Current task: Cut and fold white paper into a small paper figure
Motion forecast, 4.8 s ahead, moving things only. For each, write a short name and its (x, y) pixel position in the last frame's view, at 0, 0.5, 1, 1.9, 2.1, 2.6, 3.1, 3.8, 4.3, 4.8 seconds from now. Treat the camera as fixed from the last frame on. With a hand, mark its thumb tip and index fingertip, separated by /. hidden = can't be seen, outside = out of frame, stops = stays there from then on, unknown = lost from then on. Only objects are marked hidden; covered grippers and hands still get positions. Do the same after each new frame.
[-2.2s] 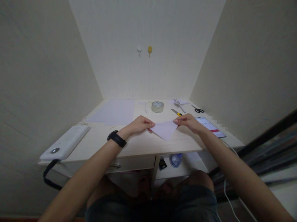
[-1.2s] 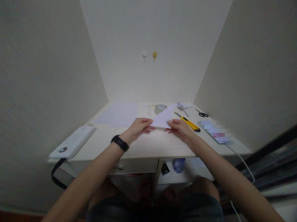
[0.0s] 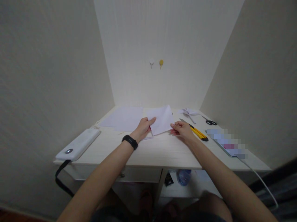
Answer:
folded square of white paper: (161, 120) (165, 125) (165, 125) (168, 126) (169, 124) (171, 121) (173, 118) (161, 125) stops
left hand: (158, 118)/(158, 118) (155, 120)/(152, 120) (156, 121)/(153, 121) (158, 122)/(156, 121) (155, 122)/(155, 118) (157, 123)/(158, 121) (162, 125)/(160, 125) (161, 123)/(158, 124) (158, 118)/(156, 114) (159, 118)/(157, 114)
right hand: (169, 124)/(173, 127) (176, 126)/(178, 128) (178, 123)/(179, 125) (176, 124)/(177, 123) (180, 125)/(179, 119) (181, 124)/(180, 124) (182, 121)/(184, 122) (169, 117)/(172, 116) (163, 119)/(165, 117) (165, 118)/(165, 117)

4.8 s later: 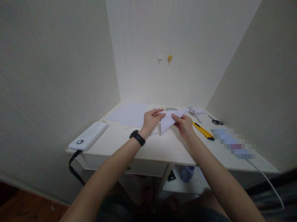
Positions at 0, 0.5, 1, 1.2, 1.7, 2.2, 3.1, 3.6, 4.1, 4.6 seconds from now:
folded square of white paper: (168, 121) (173, 119) (176, 119) (177, 119) (179, 121) (179, 123) (178, 121) (173, 119) stops
left hand: (166, 114)/(164, 110) (166, 115)/(165, 114) (167, 116)/(167, 115) (168, 117)/(167, 115) (170, 119)/(168, 117) (171, 119)/(168, 117) (170, 119)/(168, 117) (168, 117)/(165, 116) (165, 117)/(163, 116) (167, 117)/(165, 113)
right hand: (172, 115)/(172, 114) (180, 107)/(182, 110) (185, 104)/(184, 105) (186, 104)/(185, 105) (185, 103)/(188, 106) (186, 101)/(185, 106) (182, 104)/(184, 107) (177, 112)/(179, 116) (175, 113)/(176, 117) (175, 115)/(177, 120)

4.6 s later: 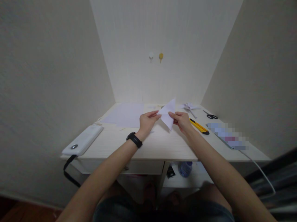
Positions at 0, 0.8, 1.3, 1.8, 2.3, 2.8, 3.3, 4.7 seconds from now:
folded square of white paper: (167, 115) (167, 116) (165, 116) (163, 113) (161, 112) (159, 111) (159, 112) (157, 128)
left hand: (161, 115)/(159, 112) (162, 115)/(160, 113) (160, 114)/(158, 115) (158, 113)/(156, 114) (156, 112)/(154, 113) (153, 110)/(152, 112) (153, 110)/(151, 112) (157, 114)/(158, 117)
right hand: (168, 113)/(171, 117) (167, 116)/(170, 119) (166, 117)/(168, 121) (163, 120)/(167, 123) (162, 123)/(166, 126) (161, 127)/(166, 126) (163, 129)/(166, 125) (163, 129)/(164, 130)

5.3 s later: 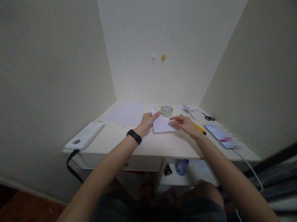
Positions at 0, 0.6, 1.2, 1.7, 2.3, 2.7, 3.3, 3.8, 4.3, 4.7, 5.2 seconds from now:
folded square of white paper: (161, 124) (164, 134) (174, 135) (162, 136) (168, 133) (170, 135) (168, 125) (171, 132) (175, 135) stops
yellow utility knife: (198, 127) (198, 127) (198, 127) (198, 127) (198, 127) (198, 127) (198, 127) (198, 127) (194, 124) (192, 121) (191, 134)
left hand: (161, 112)/(161, 116) (163, 128)/(164, 129) (147, 130)/(147, 127) (160, 130)/(161, 132) (163, 128)/(164, 131) (155, 132)/(157, 136) (148, 126)/(148, 128) (164, 137)/(167, 137) (170, 133)/(173, 126) (173, 133)/(173, 124) (172, 133)/(173, 128)
right hand: (172, 123)/(171, 121) (169, 128)/(170, 130) (180, 131)/(181, 132) (182, 133)/(182, 135) (174, 127)/(172, 130) (179, 130)/(177, 133) (182, 130)/(176, 127) (182, 142)/(178, 141) (193, 126)/(195, 125) (190, 124)/(192, 123) (195, 136)/(189, 131)

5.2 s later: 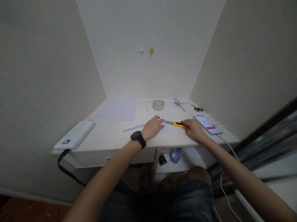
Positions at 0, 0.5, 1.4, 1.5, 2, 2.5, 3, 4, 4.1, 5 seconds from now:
folded square of white paper: (167, 129) (166, 128) (163, 124) (163, 124) (163, 124) (164, 124) (164, 125) (163, 125) (163, 125) (159, 125)
yellow utility knife: (179, 125) (179, 129) (172, 122) (172, 121) (172, 122) (175, 124) (176, 125) (176, 126) (176, 126) (180, 127)
left hand: (163, 126)/(164, 121) (163, 125)/(161, 125) (163, 126)/(160, 120) (163, 126)/(162, 120) (160, 125)/(159, 119) (161, 126)/(161, 120) (162, 126)/(161, 120) (158, 125)/(157, 119) (158, 126)/(157, 119) (156, 128)/(155, 125)
right hand: (184, 126)/(179, 123) (185, 129)/(178, 127) (170, 124)/(166, 122) (170, 124)/(166, 122) (168, 123)/(165, 121) (172, 125)/(168, 122) (172, 126)/(169, 124) (172, 126)/(168, 125) (172, 126)/(168, 125) (177, 127)/(172, 126)

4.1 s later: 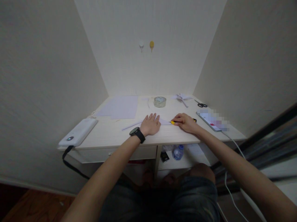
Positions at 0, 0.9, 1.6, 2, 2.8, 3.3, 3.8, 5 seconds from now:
folded square of white paper: (164, 122) (160, 122) (157, 114) (154, 110) (157, 112) stops
yellow utility knife: (176, 123) (180, 123) (188, 114) (185, 116) (183, 117) stops
left hand: (159, 122)/(158, 116) (156, 125)/(156, 122) unknown
right hand: (174, 123)/(170, 122) (178, 123)/(174, 123) (187, 114)/(184, 110) (184, 116)/(181, 112) (182, 119)/(178, 115) stops

